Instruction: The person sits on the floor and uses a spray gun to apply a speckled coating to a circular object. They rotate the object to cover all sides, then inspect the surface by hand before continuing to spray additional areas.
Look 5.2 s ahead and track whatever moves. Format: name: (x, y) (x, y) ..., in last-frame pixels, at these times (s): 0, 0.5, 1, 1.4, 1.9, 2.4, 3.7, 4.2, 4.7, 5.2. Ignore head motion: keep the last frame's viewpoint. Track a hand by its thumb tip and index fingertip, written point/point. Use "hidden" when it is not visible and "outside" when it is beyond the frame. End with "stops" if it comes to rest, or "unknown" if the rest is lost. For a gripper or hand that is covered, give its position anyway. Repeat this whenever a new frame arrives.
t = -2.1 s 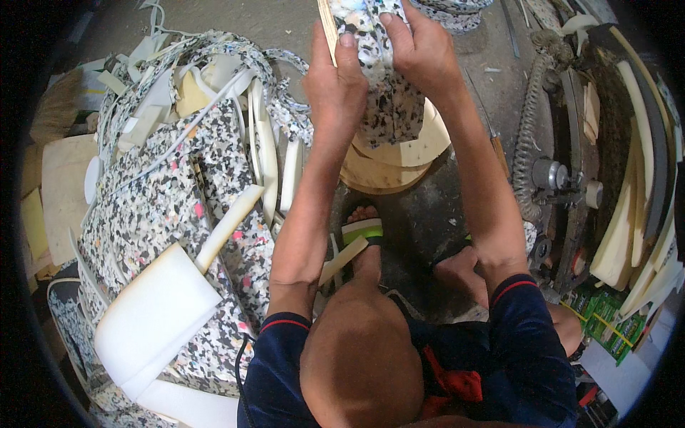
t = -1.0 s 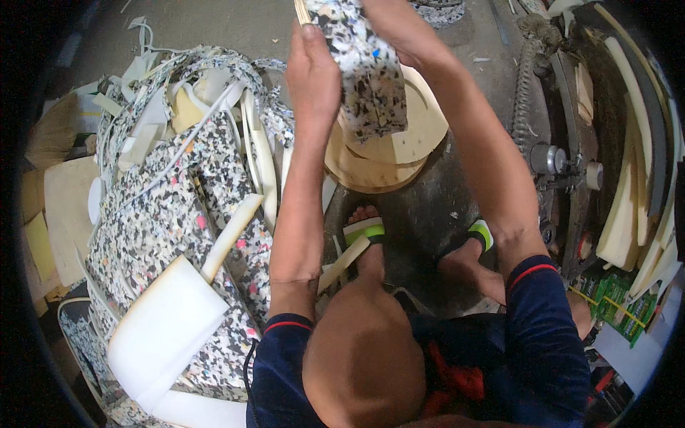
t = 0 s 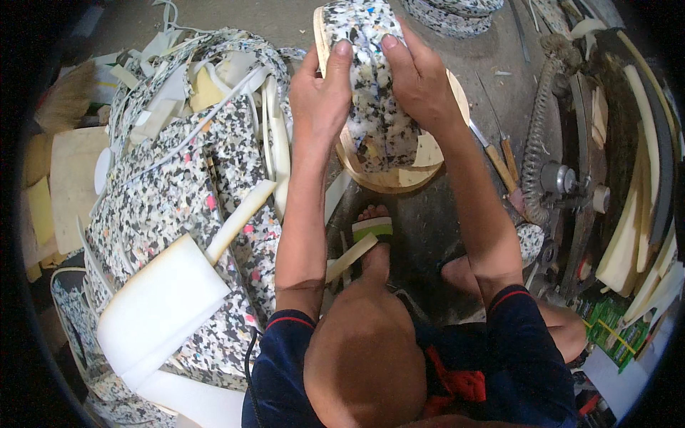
speckled foam ring with plywood backing: (369, 77) (371, 79) (371, 83) (369, 83) (373, 77) (353, 72) (362, 73) (362, 71) (372, 64) (370, 61)
left hand: (341, 43)/(341, 47) (340, 46)/(347, 49) (336, 45)/(347, 57) (335, 48)/(341, 54) (345, 51)/(339, 49) (276, 24)/(319, 27) (333, 54)/(327, 45) (340, 57)/(326, 40) (345, 63)/(325, 44) (353, 59)/(331, 39)
right hand: (386, 40)/(389, 20) (400, 41)/(383, 27) (395, 43)/(392, 16) (383, 46)/(377, 27) (384, 28)/(387, 23) (386, 47)/(392, 26) (390, 43)/(384, 26) (391, 44)/(399, 13) (388, 31)/(396, 22) (375, 39)/(386, 22)

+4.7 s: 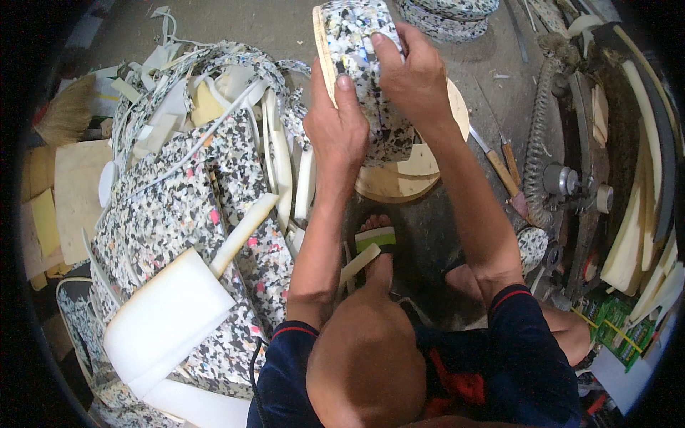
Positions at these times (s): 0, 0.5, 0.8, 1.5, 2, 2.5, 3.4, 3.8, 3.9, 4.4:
speckled foam ring with plywood backing: (366, 77) (364, 74) (352, 77) (344, 87) (343, 86) (323, 80) (332, 76) stops
left hand: (339, 78)/(320, 58) (347, 73)/(325, 53) (294, 55)/(322, 50) (291, 66)/(309, 69) (320, 80)/(305, 64) (303, 75)/(290, 60) (321, 68)/(285, 49) (321, 70)/(281, 53) stops
right hand: (381, 43)/(389, 33) (368, 52)/(379, 33) (390, 57)/(388, 36) (361, 53)/(365, 35) (346, 60)/(356, 41) (342, 94)/(345, 67) (349, 62)/(341, 50) (347, 45)/(356, 51) (351, 44)/(358, 50) (338, 62)/(353, 56)

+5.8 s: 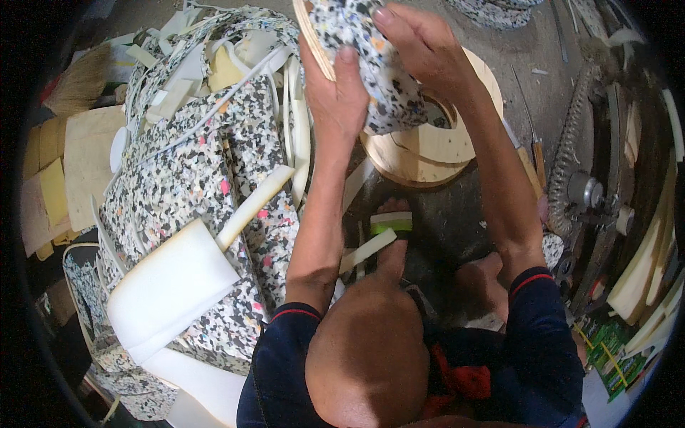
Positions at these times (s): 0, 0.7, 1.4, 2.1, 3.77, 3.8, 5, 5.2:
speckled foam ring with plywood backing: (364, 51) (350, 53) (351, 42) (336, 33) (424, 124) (429, 125) (438, 130) (439, 131)
left hand: (350, 42)/(306, 20) (300, 33)/(313, 28) (333, 31)/(313, 17) (266, 65)/(288, 43) (368, 95)/(348, 84) (376, 97)/(357, 86) (418, 126)/(394, 92) (420, 141)/(392, 106)
right hand: (381, 18)/(384, 29) (374, 53)/(383, 37) (374, 29)/(389, 34) (363, 79)/(350, 57) (445, 83)/(464, 63) (453, 87)/(473, 68) (452, 144)/(482, 120) (448, 158)/(484, 135)

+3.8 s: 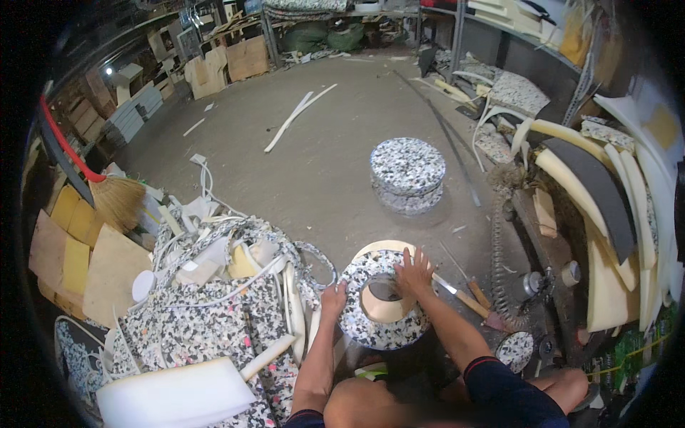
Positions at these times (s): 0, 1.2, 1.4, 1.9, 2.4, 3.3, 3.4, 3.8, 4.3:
left hand: (346, 287)/(333, 281) (376, 300)/(357, 282) (380, 310)/(357, 291) (388, 322)/(372, 298) (363, 319)/(365, 321) (338, 299)/(346, 302) (338, 302)/(345, 305) (334, 303)/(337, 307) (343, 293)/(328, 299)
right hand: (395, 268)/(406, 250) (403, 306)/(420, 283) (403, 316)/(425, 292) (392, 324)/(411, 302) (386, 333)/(399, 308) (335, 285)/(343, 262) (339, 249)/(346, 227) (398, 249)/(405, 230) (394, 294)/(412, 273)

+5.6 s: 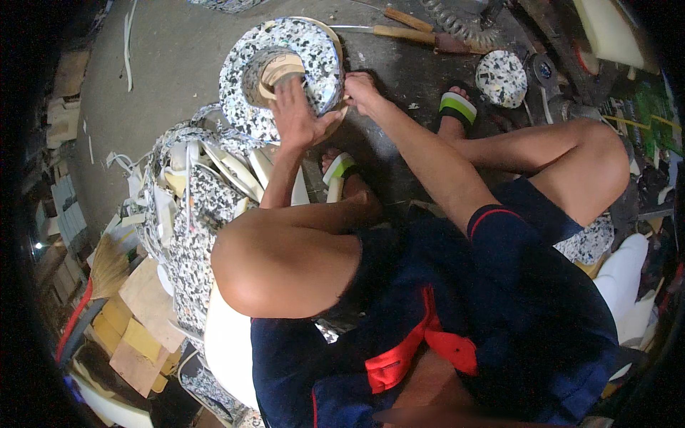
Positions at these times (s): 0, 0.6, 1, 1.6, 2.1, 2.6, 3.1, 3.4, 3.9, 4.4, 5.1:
speckled foam ring with plywood backing: (280, 79) (249, 78) (252, 108) (259, 128) (249, 133) (257, 107) (292, 121) (297, 116) (295, 93) (320, 82) (89, 145)
left hand: (333, 111)/(294, 80) (284, 98)/(241, 88) (275, 126)/(212, 99) (278, 127)/(240, 96) (275, 126)/(255, 95) (265, 128)/(201, 106) (246, 145)/(211, 135) (253, 137)/(225, 134) (239, 99)/(226, 114) (272, 82)/(284, 72) (76, 307)/(47, 253)
right hand: (343, 81)/(339, 77) (250, 79)/(273, 34) (289, 104)/(264, 47) (287, 120)/(257, 90) (284, 127)/(247, 62) (289, 109)/(258, 33) (284, 112)/(250, 40) (285, 107)/(272, 46) (321, 49)/(340, 36) (321, 29)/(308, 30) unknown

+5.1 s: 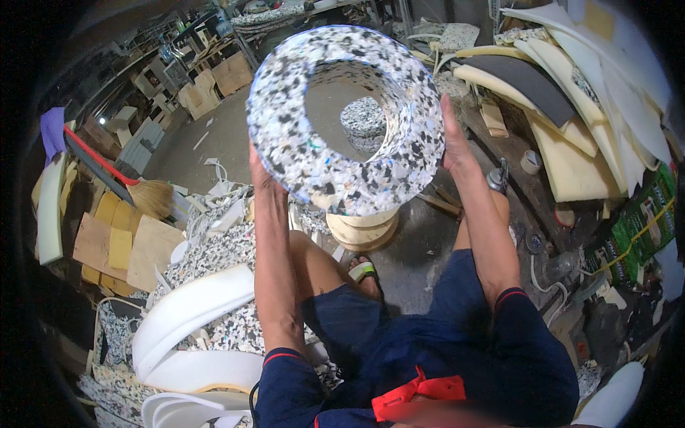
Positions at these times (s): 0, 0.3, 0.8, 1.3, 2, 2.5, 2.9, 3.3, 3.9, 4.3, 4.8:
speckled foam ring with plywood backing: (346, 120) (349, 132) (373, 149) (371, 140) (362, 132) (369, 135) (353, 140) (327, 149) (331, 154) (336, 151) (335, 148)
metal spray gun with canister and coiled hose: (499, 178) (499, 178) (499, 178) (499, 178) (499, 178) (499, 178) (499, 178) (499, 178) (504, 183) (478, 170) (379, 147)
left hand: (259, 128)/(277, 111) (269, 148)/(287, 132) (294, 172)/(318, 153) (325, 174)/(334, 159) (305, 178)/(320, 159) (309, 179)/(327, 163) (291, 185)/(307, 167) (278, 184)/(290, 175) (283, 195)/(293, 182) (282, 190)/(297, 176) (279, 188)/(292, 169)
right hand: (442, 97)/(415, 98) (432, 115)/(422, 107) (439, 139)/(430, 135) (433, 156)/(417, 156) (427, 159)/(410, 160) (428, 152)/(412, 151) (418, 166)/(400, 167) (490, 197)/(496, 207) (502, 189)/(511, 194) (492, 173)/(493, 173) (407, 153)/(400, 163)

